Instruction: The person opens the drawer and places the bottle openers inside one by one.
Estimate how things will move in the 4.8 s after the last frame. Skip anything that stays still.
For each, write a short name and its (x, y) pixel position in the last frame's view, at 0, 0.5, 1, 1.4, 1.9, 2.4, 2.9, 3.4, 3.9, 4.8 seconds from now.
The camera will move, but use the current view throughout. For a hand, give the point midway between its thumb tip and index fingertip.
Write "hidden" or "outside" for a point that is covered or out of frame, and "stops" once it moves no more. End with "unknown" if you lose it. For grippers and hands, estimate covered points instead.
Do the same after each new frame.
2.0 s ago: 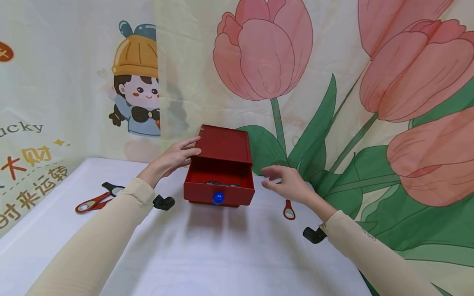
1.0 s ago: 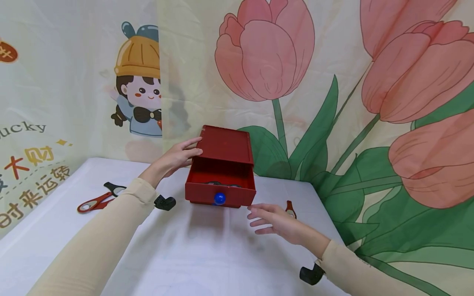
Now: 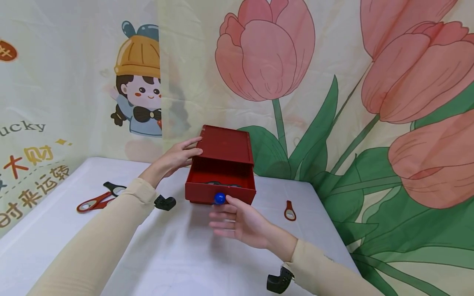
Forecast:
top red drawer with blue knob: (220, 188) (220, 188) (221, 187) (221, 184) (221, 180) (221, 176) (222, 174) (222, 173) (222, 171) (222, 168)
right hand: (217, 204) (213, 200) (214, 196) (215, 193) (215, 187) (216, 181) (216, 179) (216, 178) (216, 176) (216, 172)

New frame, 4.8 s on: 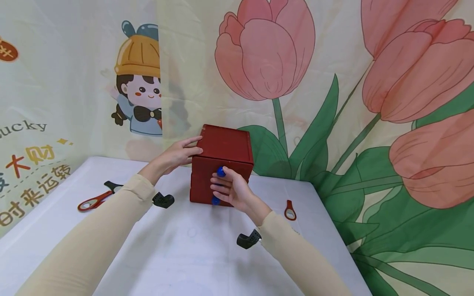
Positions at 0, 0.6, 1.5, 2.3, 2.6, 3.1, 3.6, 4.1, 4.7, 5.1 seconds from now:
right hand: (216, 172) (217, 170) (218, 173) (228, 185) (225, 190) (218, 191) (215, 189) stops

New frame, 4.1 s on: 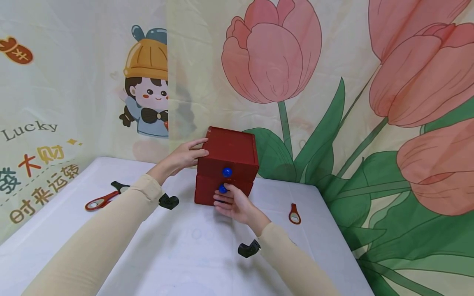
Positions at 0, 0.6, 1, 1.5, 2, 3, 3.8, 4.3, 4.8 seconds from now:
middle red drawer with blue knob: (223, 187) (224, 188) (224, 189) (224, 191) (223, 192) (223, 196) (223, 200) (222, 204) (222, 206)
right hand: (219, 189) (219, 189) (218, 192) (218, 195) (217, 198) (217, 205) (217, 211) (215, 218) (216, 221)

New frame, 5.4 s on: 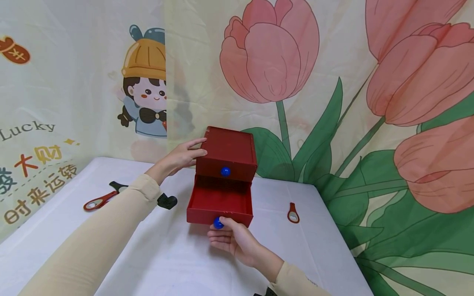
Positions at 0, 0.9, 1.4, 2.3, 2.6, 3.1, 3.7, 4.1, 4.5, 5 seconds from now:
red bottle opener: (293, 214) (293, 214) (293, 214) (293, 214) (293, 211) (292, 211) (288, 213) (285, 214) (281, 209) (272, 203)
right hand: (213, 223) (229, 228) (268, 222) (291, 208) (291, 210) (288, 214) (286, 217) (283, 219) (278, 213) (269, 208)

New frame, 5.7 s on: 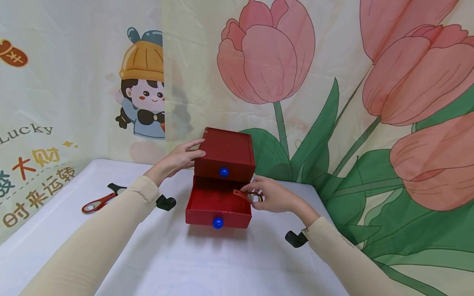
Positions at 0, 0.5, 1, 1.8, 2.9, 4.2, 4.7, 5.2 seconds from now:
red bottle opener: (248, 196) (229, 196) (220, 199) (211, 206) stops
right hand: (245, 201) (227, 201) (217, 203) (209, 210) (214, 203) (245, 149) (252, 145) (251, 151)

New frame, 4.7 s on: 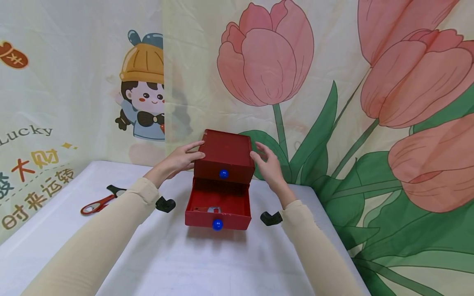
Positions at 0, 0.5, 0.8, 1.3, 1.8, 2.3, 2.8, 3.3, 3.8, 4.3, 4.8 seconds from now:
red bottle opener: (101, 207) (101, 207) (101, 207) (101, 207) (101, 207) (101, 207) (101, 207) (122, 204) (127, 206) (133, 206) (143, 201)

